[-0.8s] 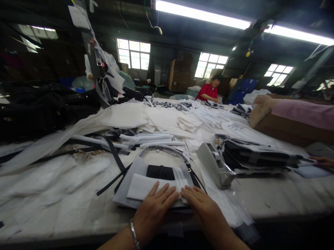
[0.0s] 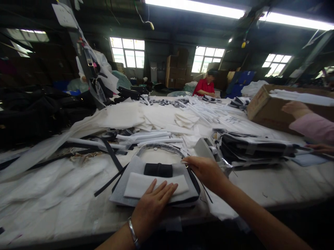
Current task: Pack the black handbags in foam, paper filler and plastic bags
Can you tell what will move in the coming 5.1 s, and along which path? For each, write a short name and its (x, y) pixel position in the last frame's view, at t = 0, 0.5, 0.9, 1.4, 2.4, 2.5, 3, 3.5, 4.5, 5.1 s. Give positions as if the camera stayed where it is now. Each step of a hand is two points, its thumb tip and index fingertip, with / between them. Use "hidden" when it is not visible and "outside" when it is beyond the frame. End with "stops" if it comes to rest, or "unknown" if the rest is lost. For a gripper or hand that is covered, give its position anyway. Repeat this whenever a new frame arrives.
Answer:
narrow clear plastic bag: (178, 169) (179, 160) (178, 181) (181, 192) (179, 184) (179, 182) (183, 185) (181, 186) (183, 189) (181, 187)
left hand: (166, 201)/(178, 186) (162, 201)/(177, 184) (170, 203)/(179, 188) (171, 203)/(180, 191) (172, 200)/(181, 190) (173, 200)/(181, 190) (172, 197)/(180, 190) (170, 201)/(181, 191) (175, 205)/(183, 194) (174, 203)/(182, 193)
right hand: (187, 165)/(181, 164) (189, 146)/(184, 149) (186, 202)/(174, 197) (180, 226)/(173, 219) unknown

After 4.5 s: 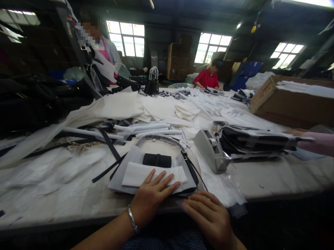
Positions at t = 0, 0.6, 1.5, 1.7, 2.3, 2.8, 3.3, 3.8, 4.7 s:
narrow clear plastic bag: (180, 179) (177, 177) (181, 185) (181, 185) (182, 184) (179, 184) (175, 173) stops
left hand: (171, 194)/(180, 184) (171, 192)/(179, 182) (173, 193)/(179, 183) (174, 196)/(181, 185) (172, 197)/(182, 188) (173, 197)/(181, 188) (173, 195)/(180, 188) (168, 192)/(177, 187) (159, 200)/(180, 187)
right hand: (193, 211)/(183, 209) (189, 197)/(184, 200) (189, 197)/(181, 191) (190, 198)/(182, 192) (192, 205)/(186, 203) (192, 220)/(184, 219) (182, 181)/(181, 182) (182, 181)/(182, 182) (180, 177)/(181, 176)

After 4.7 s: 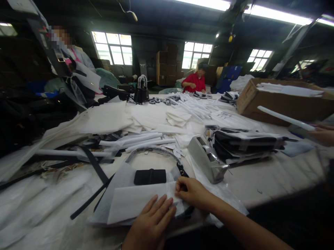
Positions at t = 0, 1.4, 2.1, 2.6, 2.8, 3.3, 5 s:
piece of clear tape: hidden (223, 157) (228, 171) (227, 173) (227, 173) (224, 171) (171, 197)
left hand: (154, 230)/(177, 209) (151, 229)/(177, 209) (152, 226)/(177, 210) (154, 226)/(178, 210) (154, 226)/(178, 210) (154, 227)/(178, 210) (169, 229)/(177, 206)
right hand: (177, 196)/(178, 194) (232, 154)/(228, 158) (234, 172)/(232, 174) (234, 175)/(235, 178) (232, 172)/(231, 177) (228, 173)/(227, 174) (175, 201)/(178, 199)

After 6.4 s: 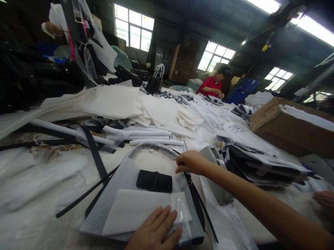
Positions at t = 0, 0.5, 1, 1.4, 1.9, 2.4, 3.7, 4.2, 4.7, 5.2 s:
black handbag with white foam padding: (147, 204) (147, 204) (147, 204) (147, 204) (151, 204) (151, 194) (153, 189) (154, 188) (156, 184) (154, 181)
narrow clear plastic bag: (181, 206) (181, 206) (181, 206) (181, 206) (182, 209) (180, 195) (182, 182) (182, 180) (182, 175) (181, 169)
narrow clear plastic bag: hidden hidden hidden hidden hidden hidden (224, 228) (218, 220) (207, 199) outside
left hand: (172, 236)/(180, 229) (168, 237)/(181, 228) outside/(183, 230) outside/(186, 233) (139, 249)/(158, 230) (117, 221)/(137, 208) (117, 219)/(137, 202) (117, 218)/(137, 200) (118, 215)/(135, 194) (121, 211)/(132, 187)
right hand: (175, 177)/(180, 171) (176, 203)/(179, 190) (181, 216)/(181, 198) (181, 218)/(181, 200) (187, 244)/(173, 230) (191, 232)/(176, 223) (217, 235)/(212, 217) (219, 218)/(213, 221) (207, 213)/(198, 210) outside

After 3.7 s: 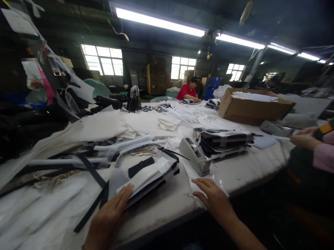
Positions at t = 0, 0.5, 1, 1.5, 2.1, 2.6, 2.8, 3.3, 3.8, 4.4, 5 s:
black handbag with white foam padding: (145, 179) (145, 179) (144, 174) (143, 172) (140, 167) (145, 171) (147, 171) (152, 179) (155, 186) stops
narrow clear plastic bag: (163, 166) (163, 165) (161, 161) (159, 157) (157, 154) (163, 159) (165, 159) (171, 168) hidden hidden hidden
narrow clear plastic bag: (198, 186) (195, 184) (182, 170) (146, 236) (153, 218) (141, 220) (137, 223) (125, 178) (135, 170) (134, 167) (121, 173)
left hand: (121, 206)/(132, 188) (121, 206)/(132, 188) (121, 202)/(129, 182) (122, 198)/(126, 179) (117, 199)/(122, 178) (122, 202)/(133, 181) (125, 201)/(138, 181) (136, 203)/(145, 190) (137, 205)/(146, 194) (141, 209)/(147, 200) (137, 214)/(147, 200)
right hand: (195, 192)/(190, 182) (195, 182)/(194, 186) (182, 178)/(179, 180) (142, 239)/(139, 228) (146, 208)/(139, 195) (138, 208)/(133, 194) (135, 212)/(130, 201) (151, 203)/(143, 198) (135, 158)/(137, 155) (132, 150)/(134, 148) (119, 165)/(118, 150)

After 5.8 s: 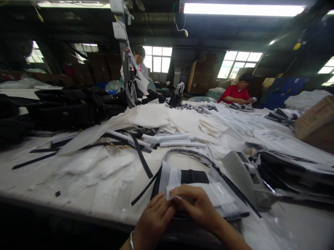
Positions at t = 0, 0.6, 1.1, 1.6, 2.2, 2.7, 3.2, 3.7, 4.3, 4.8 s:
narrow clear plastic bag: (174, 184) (173, 188) (175, 194) (173, 192) (172, 196) (173, 211) (174, 219) (175, 218) (174, 215) (175, 211)
left hand: (175, 213)/(180, 204) (174, 221)/(170, 201) (175, 220)/(173, 205) (172, 218)/(175, 203) (173, 217)/(177, 203) stops
right hand: (176, 199)/(170, 199) (178, 213)/(170, 213) (182, 179)/(177, 170) (169, 169)/(169, 174) (174, 239)/(169, 234) outside outside outside (179, 211)/(174, 210) (188, 215)/(181, 193)

